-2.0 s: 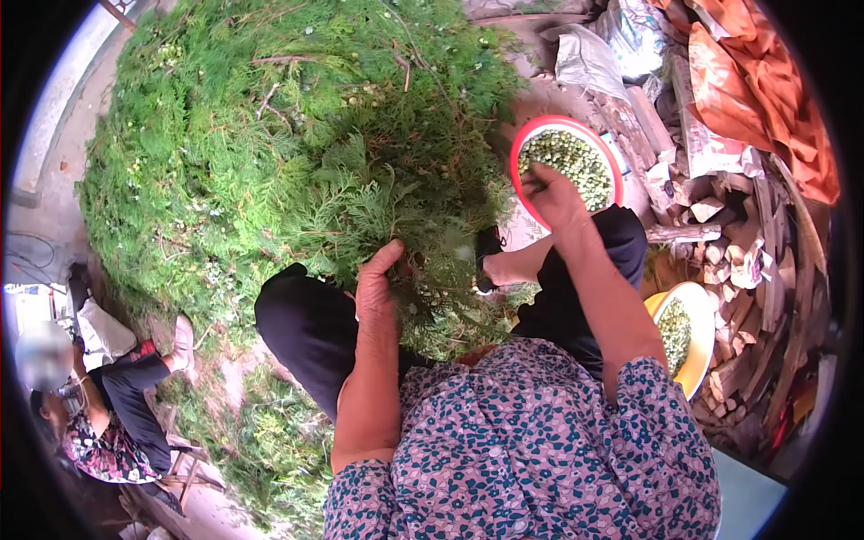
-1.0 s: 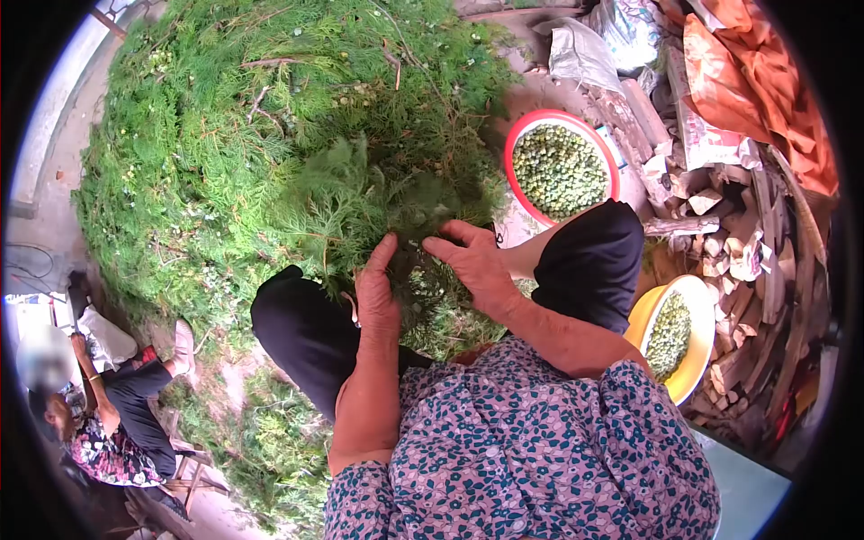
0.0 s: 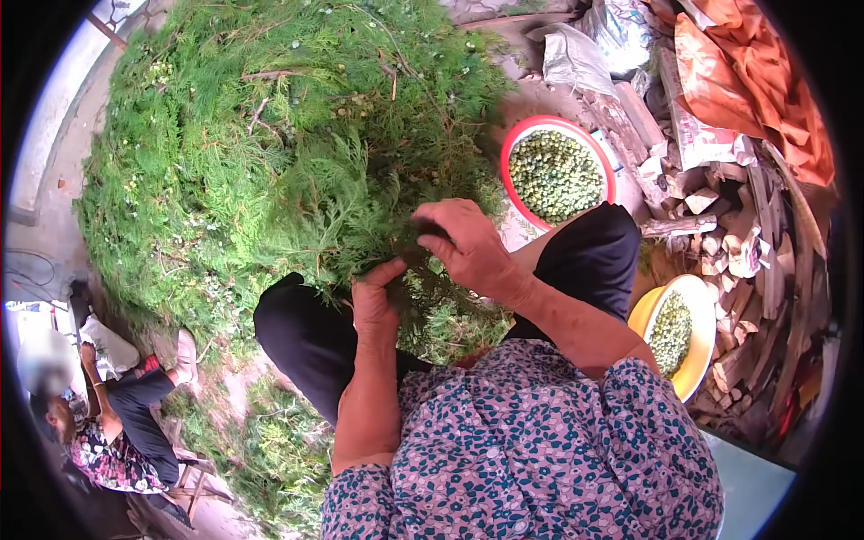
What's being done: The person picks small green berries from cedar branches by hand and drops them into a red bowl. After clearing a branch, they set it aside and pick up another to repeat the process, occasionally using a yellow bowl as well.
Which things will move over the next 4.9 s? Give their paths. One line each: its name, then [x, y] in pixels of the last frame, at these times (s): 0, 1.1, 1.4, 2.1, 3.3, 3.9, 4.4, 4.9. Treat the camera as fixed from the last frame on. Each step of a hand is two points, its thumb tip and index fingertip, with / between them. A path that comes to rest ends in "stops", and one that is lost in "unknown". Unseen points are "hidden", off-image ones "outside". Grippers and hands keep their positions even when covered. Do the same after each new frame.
large cedar branch: [367, 227] [376, 233] [381, 231] [385, 237] [375, 234] [386, 237] stops
left hand: [401, 263]/[394, 242] [389, 255]/[389, 242] [412, 259]/[405, 245] [420, 261]/[419, 258] [397, 255]/[395, 252] [410, 254]/[402, 243] [388, 251]/[383, 247] [396, 256]/[387, 246]
right hand: [429, 237]/[429, 216] [443, 256]/[427, 219] [446, 256]/[421, 201] [431, 246]/[418, 201] [454, 194]/[447, 193] [420, 209]/[414, 210] [489, 201]/[475, 228] [475, 211]/[472, 220]

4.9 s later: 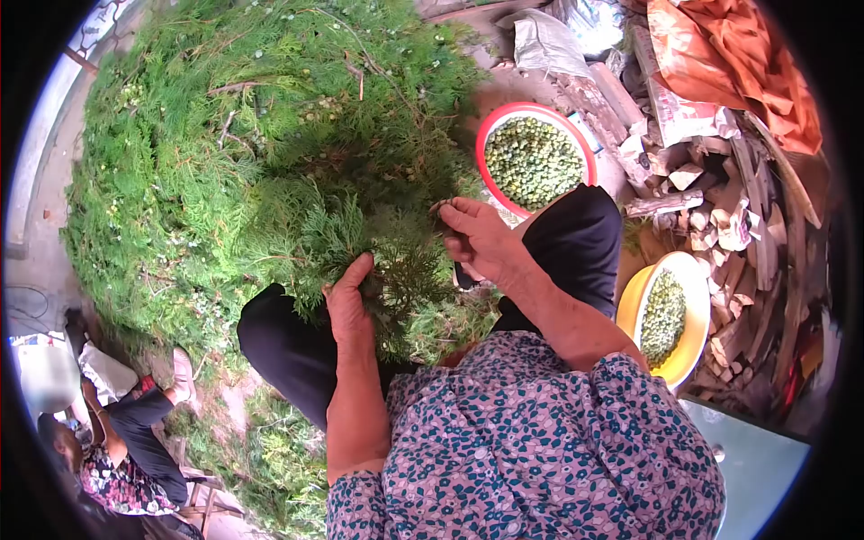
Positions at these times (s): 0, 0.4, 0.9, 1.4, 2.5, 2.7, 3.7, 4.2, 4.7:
large cedar branch: [354, 243] [361, 238] [360, 245] [360, 240] [358, 238] [363, 241] [380, 211] [247, 208] [262, 482]
left hand: [369, 258]/[360, 248] [378, 253]/[376, 251] [350, 243]/[358, 249] [338, 234]/[348, 240] [362, 244]/[361, 241] [352, 242]/[361, 243] [265, 241]/[256, 214] [205, 305]/[182, 286] [280, 501]/[276, 501]
right hand: [445, 206]/[442, 215] [451, 201]/[449, 208] [594, 131]/[581, 133] [422, 268]/[415, 252] [480, 180]/[471, 190] [550, 147]/[537, 151] [472, 187]/[465, 181] [430, 202]/[423, 197] [418, 219]/[415, 213]

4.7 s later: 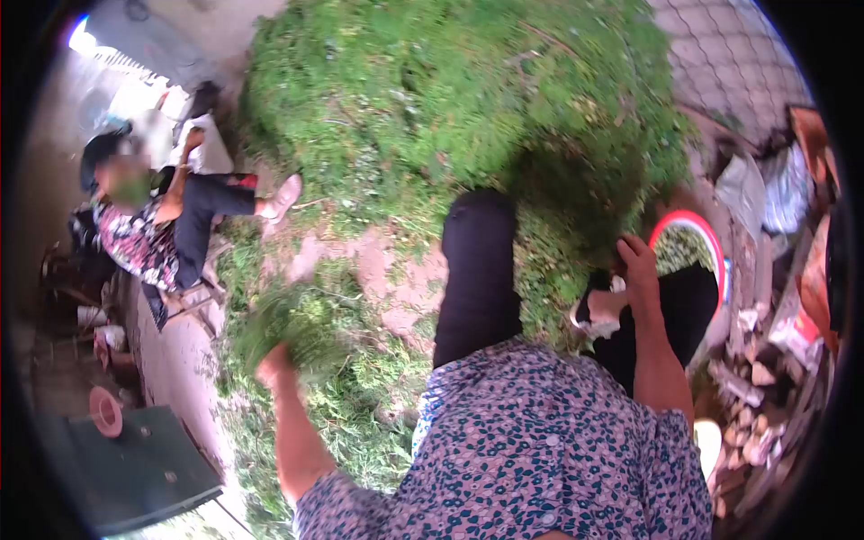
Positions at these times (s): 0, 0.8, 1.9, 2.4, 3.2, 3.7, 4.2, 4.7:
fan-shaped cedar sprig: hidden hidden [490, 194] [493, 96] [518, 88] [515, 87] [499, 85] hidden
left hand: [286, 358]/[279, 355] [357, 167]/[359, 162] [331, 128]/[336, 123] [509, 123]/[506, 119] [515, 117]/[511, 107] [524, 117]/[520, 111] [492, 105]/[489, 103] [252, 349]/[246, 358]
right hand: [621, 241]/[617, 235] [579, 227]/[575, 228] [496, 203]/[500, 206] [517, 121]/[513, 111] [538, 118]/[535, 97] [540, 109]/[537, 98] [560, 103]/[552, 102] [586, 108]/[579, 108]

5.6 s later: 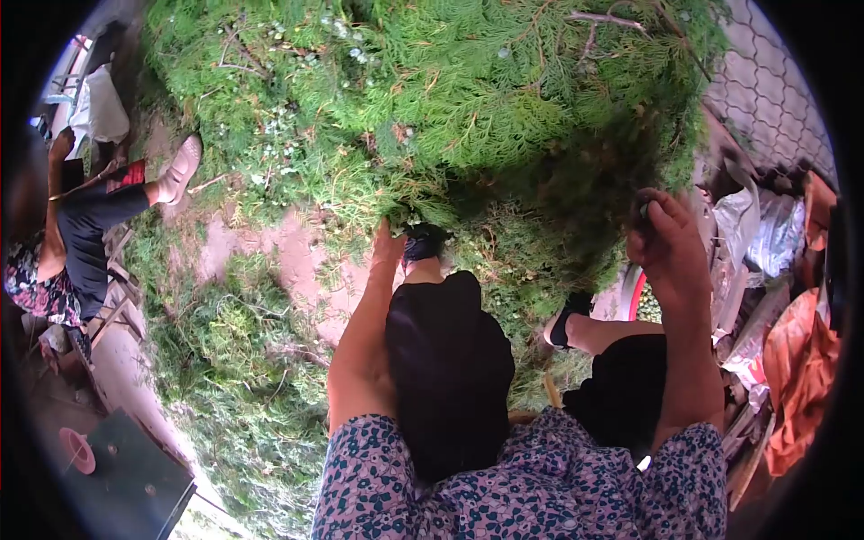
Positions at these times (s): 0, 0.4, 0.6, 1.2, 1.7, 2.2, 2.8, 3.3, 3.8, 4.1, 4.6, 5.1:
small cedar sprig with berries: [402, 216] [420, 214] [446, 204] [690, 176] [704, 184] [702, 169] [709, 175] [709, 176] [710, 180] [715, 194] [715, 200] [715, 205]
left hand: [403, 235]/[385, 216] [407, 225]/[404, 216] [423, 203]/[419, 190] [679, 200]/[673, 181] [697, 198]/[694, 183] [698, 189]/[691, 174] [704, 205]/[692, 184] [700, 199]/[696, 187] [702, 217]/[698, 211] [702, 212]/[692, 197] [707, 228]/[701, 220] [705, 207]/[702, 192]
right hand: [657, 205]/[642, 194] [656, 220]/[645, 208] [643, 222]/[631, 209] [691, 215]/[707, 189] [717, 213]/[713, 204] [739, 211]/[737, 192] [710, 226]/[725, 206] [725, 216]/[723, 202] [722, 213]/[711, 199] [747, 211]/[730, 198] [728, 215]/[719, 204] [738, 213]/[725, 198]

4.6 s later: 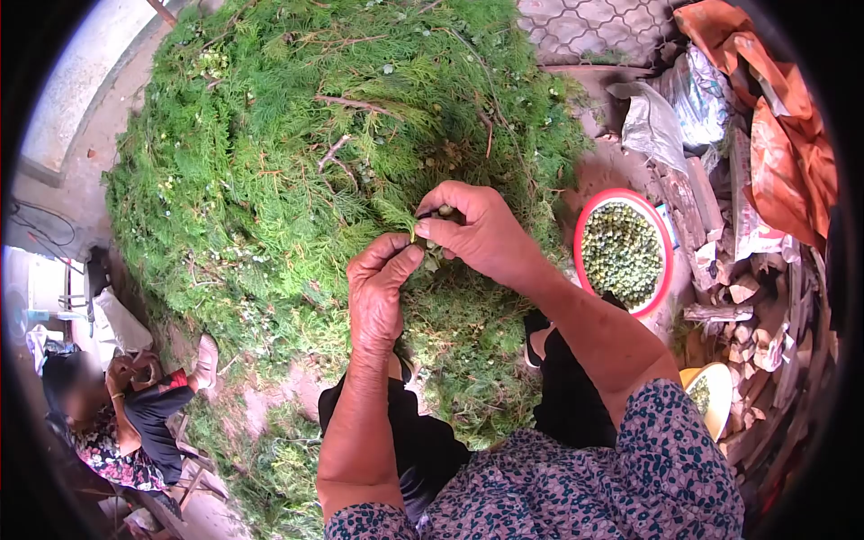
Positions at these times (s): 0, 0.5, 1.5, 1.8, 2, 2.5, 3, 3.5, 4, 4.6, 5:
small cedar sprig with berries: [409, 227] [406, 232] [401, 234] [402, 234] [400, 237] [402, 236] [403, 229] [389, 247] [389, 243] [404, 231] [432, 231]
left hand: [418, 249]/[418, 245] [395, 244]/[390, 235] [398, 242]/[392, 236] [404, 244]/[402, 240] [396, 236]/[396, 237] [397, 235]/[397, 241] [403, 242]/[401, 246] [372, 228]/[375, 236] [374, 231]/[374, 227] [425, 247]/[402, 230] [448, 256]/[426, 227]
right hand: [423, 226]/[425, 220] [436, 213]/[420, 214] [435, 213]/[421, 209] [422, 235]/[417, 232] [434, 209]/[429, 213] [427, 226]/[419, 222] [424, 237]/[421, 230] [435, 217]/[432, 216] [416, 254]/[412, 237] [436, 245]/[433, 242] [461, 248]/[457, 246]

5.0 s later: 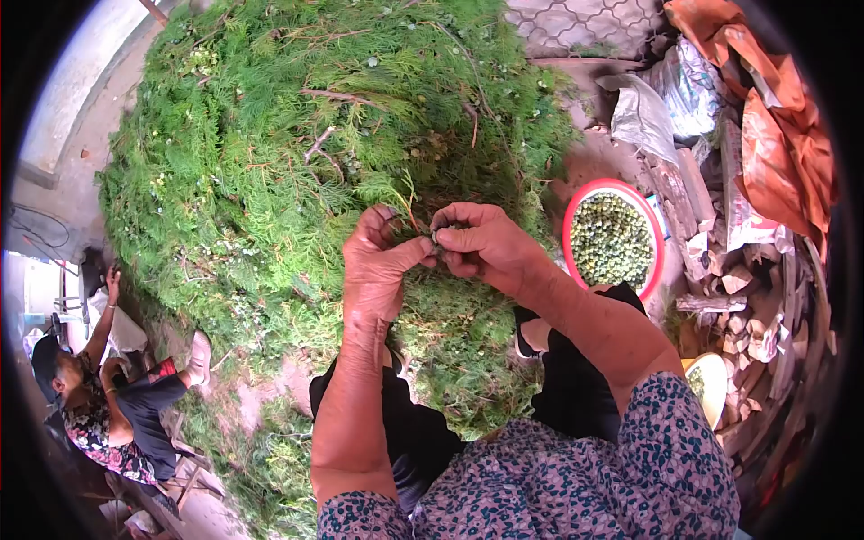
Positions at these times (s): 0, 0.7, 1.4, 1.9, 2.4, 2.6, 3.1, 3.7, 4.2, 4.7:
small cedar sprig with berries: [412, 216] [377, 228] [321, 267] [277, 435] hidden hidden hidden hidden hidden hidden
left hand: [428, 240]/[406, 212] [391, 243]/[370, 226] [313, 260]/[304, 257] [296, 452]/[293, 448] [346, 509]/[342, 514] [323, 419]/[311, 417] [326, 384]/[317, 374] [310, 364]/[309, 357] [312, 366]/[303, 360] [315, 359]/[310, 356]
right hand: [441, 232]/[438, 230] [571, 189]/[571, 186] [629, 235]/[650, 218] [576, 226]/[574, 222] [547, 247]/[544, 244] [533, 264]/[531, 261] [524, 302]/[522, 299] [521, 324]/[519, 319] [520, 324]/[517, 322] [511, 325]/[510, 323]

